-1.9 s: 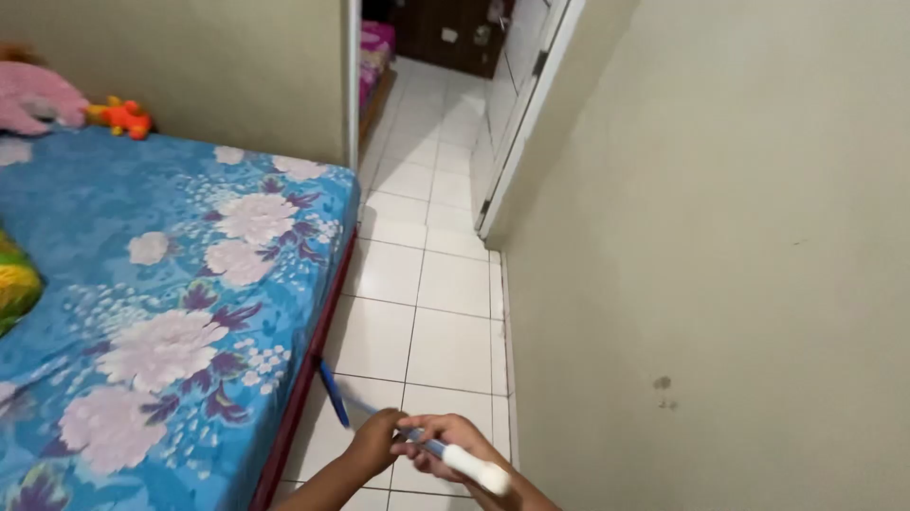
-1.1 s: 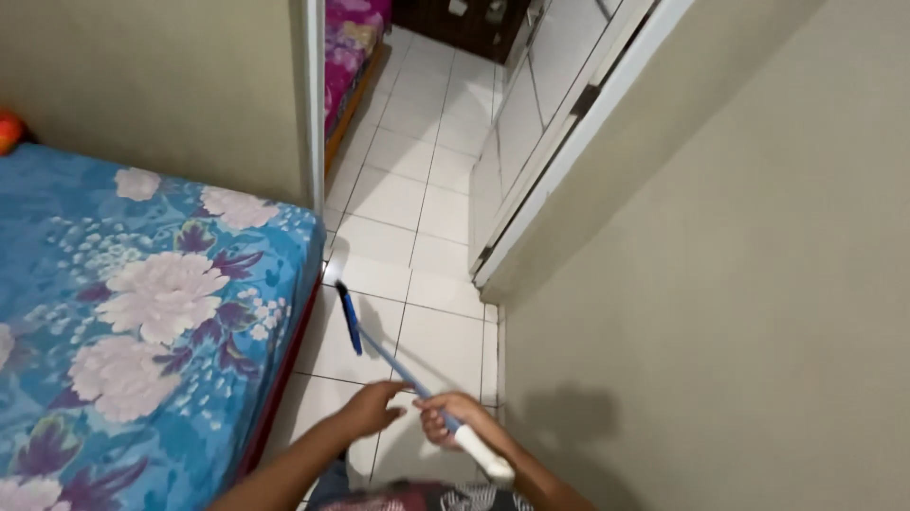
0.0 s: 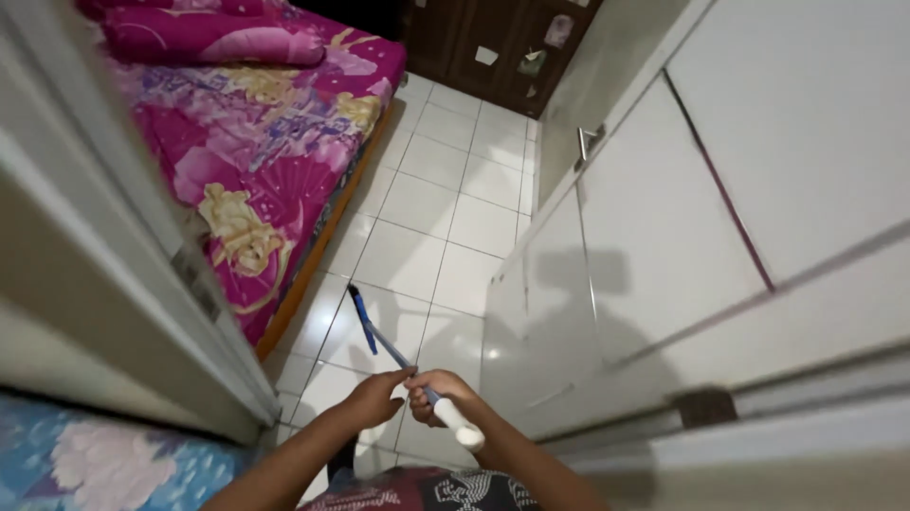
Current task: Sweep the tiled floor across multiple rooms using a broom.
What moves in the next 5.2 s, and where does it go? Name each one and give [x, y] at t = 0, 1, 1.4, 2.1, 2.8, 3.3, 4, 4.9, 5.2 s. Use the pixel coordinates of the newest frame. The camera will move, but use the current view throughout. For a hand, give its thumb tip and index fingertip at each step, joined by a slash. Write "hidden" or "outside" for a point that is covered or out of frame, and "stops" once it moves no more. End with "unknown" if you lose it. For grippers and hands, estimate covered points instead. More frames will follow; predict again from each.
blue broom with white grip: [397, 356] [448, 80] [461, 43] outside outside outside outside outside outside
left hand: [400, 404]/[415, 368] [443, 117]/[449, 104] [448, 58]/[454, 52] outside outside outside outside outside outside
right hand: [408, 382]/[420, 389] [450, 89]/[458, 92] [464, 53]/[470, 55] outside outside outside outside outside outside

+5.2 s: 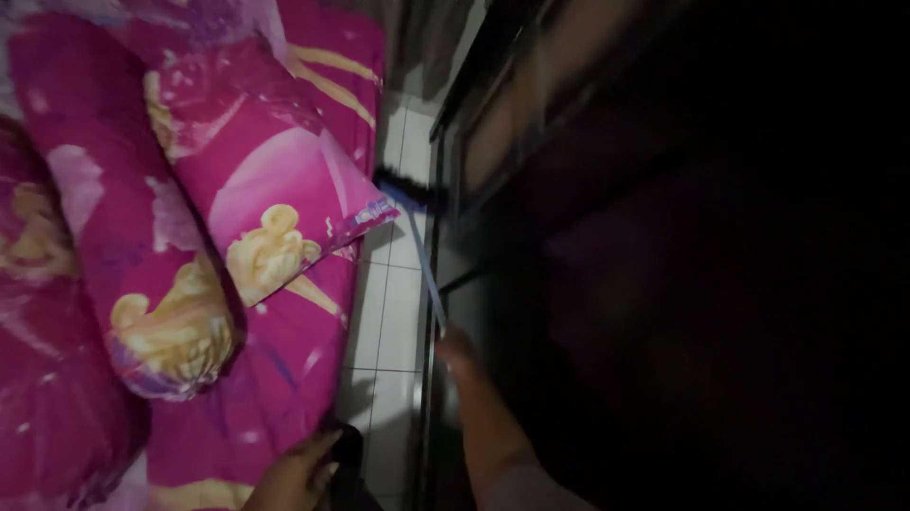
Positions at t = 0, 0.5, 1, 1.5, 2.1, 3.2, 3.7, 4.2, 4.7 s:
blue broom with white grip: [427, 270] outside outside outside outside outside outside outside outside
left hand: [331, 466]/[338, 434] outside outside outside outside outside outside outside outside
right hand: [438, 345]/[442, 328] outside outside outside outside outside outside unknown

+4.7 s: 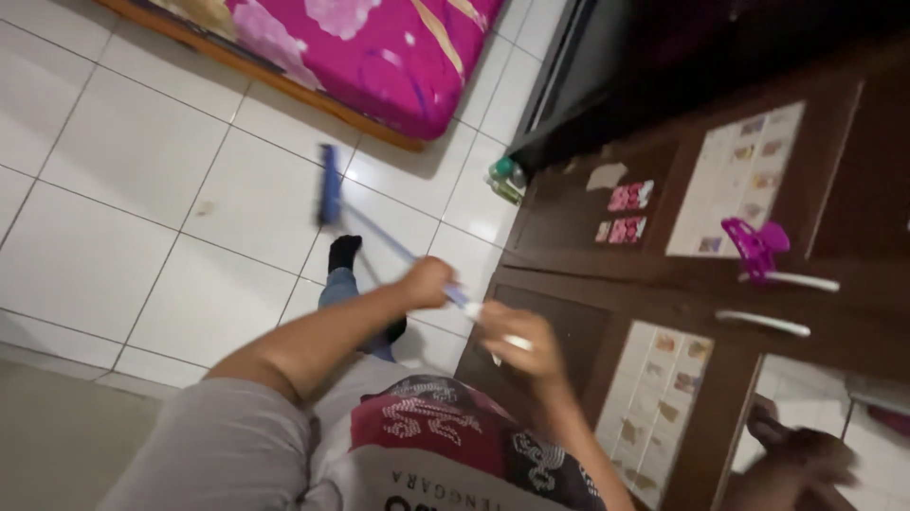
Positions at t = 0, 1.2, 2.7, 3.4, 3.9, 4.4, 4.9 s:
blue broom with white grip: [398, 248] [219, 71] [158, 85] [331, 233] [430, 311] [305, 356] [385, 383]
left hand: [453, 293]/[444, 290] [305, 143]/[300, 136] [228, 47]/[233, 68] [318, 169]/[333, 183] [372, 245]/[392, 249] [274, 277]/[298, 287] [340, 332]/[346, 338]
right hand: [490, 345]/[487, 339] [234, 114]/[247, 108] [231, 26]/[239, 22] [375, 163]/[351, 133] [374, 238]/[368, 232] [362, 276]/[339, 271] [351, 315]/[337, 315]

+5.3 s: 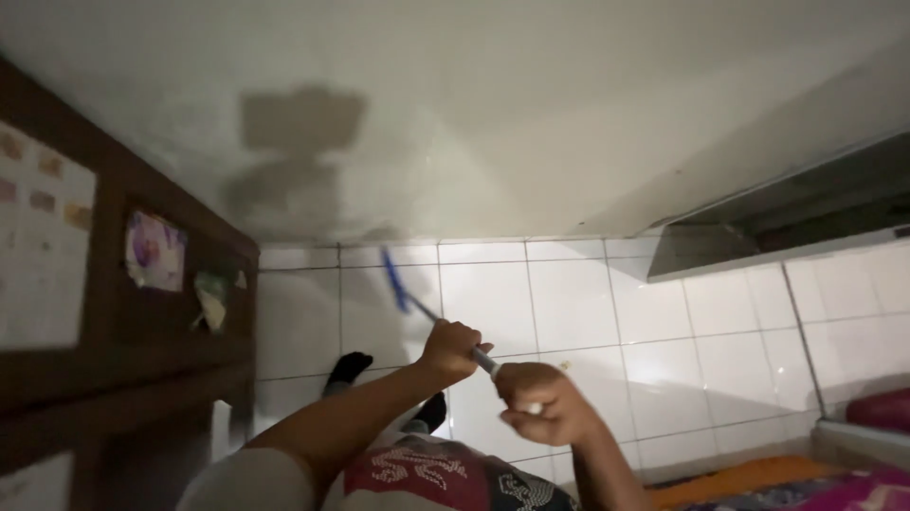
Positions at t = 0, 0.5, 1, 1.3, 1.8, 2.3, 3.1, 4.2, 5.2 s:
blue broom with white grip: [431, 315] [389, 286] [459, 293] [491, 297] [637, 319] [701, 334] [762, 291] [669, 389] [750, 476]
left hand: [489, 348]/[469, 355] [425, 326]/[409, 328] [485, 351]/[471, 347] [496, 339]/[483, 336] [630, 376]/[609, 369] [667, 376]/[653, 363] [700, 332]/[691, 315] [588, 386]/[583, 380] [675, 473]/[676, 462]
right hand: [495, 410]/[525, 414] [411, 354]/[423, 364] [525, 374]/[541, 388] [534, 356]/[552, 363] [685, 406]/[702, 426] [672, 364]/[691, 373] [747, 273]/[759, 289] [719, 355]/[709, 370] [753, 476]/[762, 476]

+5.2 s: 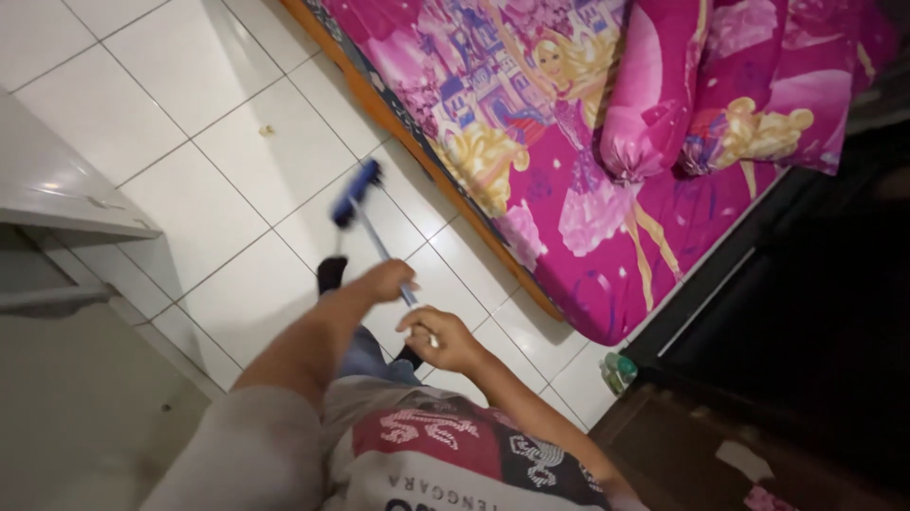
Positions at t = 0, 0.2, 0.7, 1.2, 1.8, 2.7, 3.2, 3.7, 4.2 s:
blue broom with white grip: [381, 253] [357, 202] [296, 98] outside outside outside outside outside outside
left hand: [418, 288]/[404, 286] [417, 244]/[407, 244] [344, 163]/[332, 161] [310, 57]/[315, 59] outside outside outside outside outside
right hand: [408, 341]/[400, 331] [431, 279]/[426, 272] [292, 154]/[274, 146] [230, 55]/[212, 48] outside outside outside outside outside

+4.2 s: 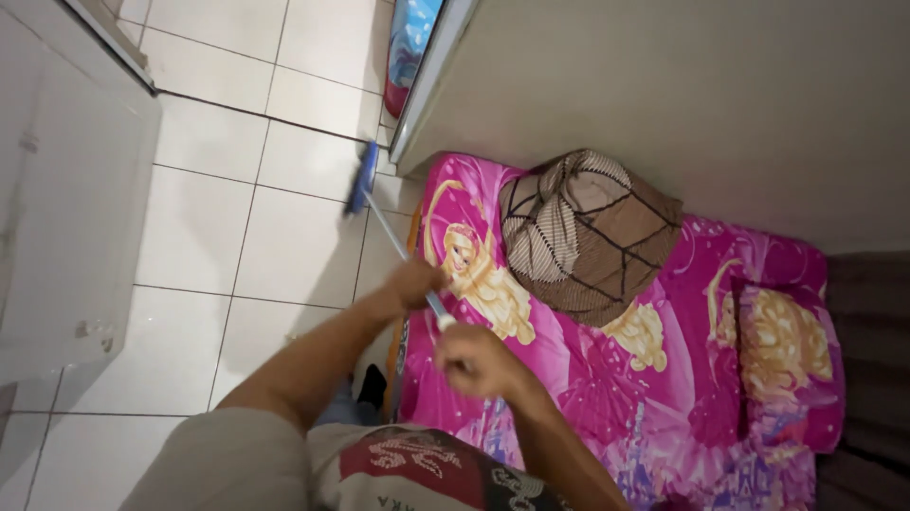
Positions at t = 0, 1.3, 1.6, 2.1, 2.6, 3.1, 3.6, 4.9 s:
blue broom with white grip: [400, 248] [306, 417] [229, 498] outside outside outside outside outside
white door with metal lever handle: [64, 199] [64, 199] [64, 199] [64, 199] [64, 199] [64, 199] [64, 199] outside
left hand: [429, 295]/[433, 287] [372, 374]/[370, 376] [332, 411]/[324, 421] outside outside outside outside outside
right hand: [454, 366]/[450, 368] [371, 492]/[392, 466] outside outside outside outside outside outside

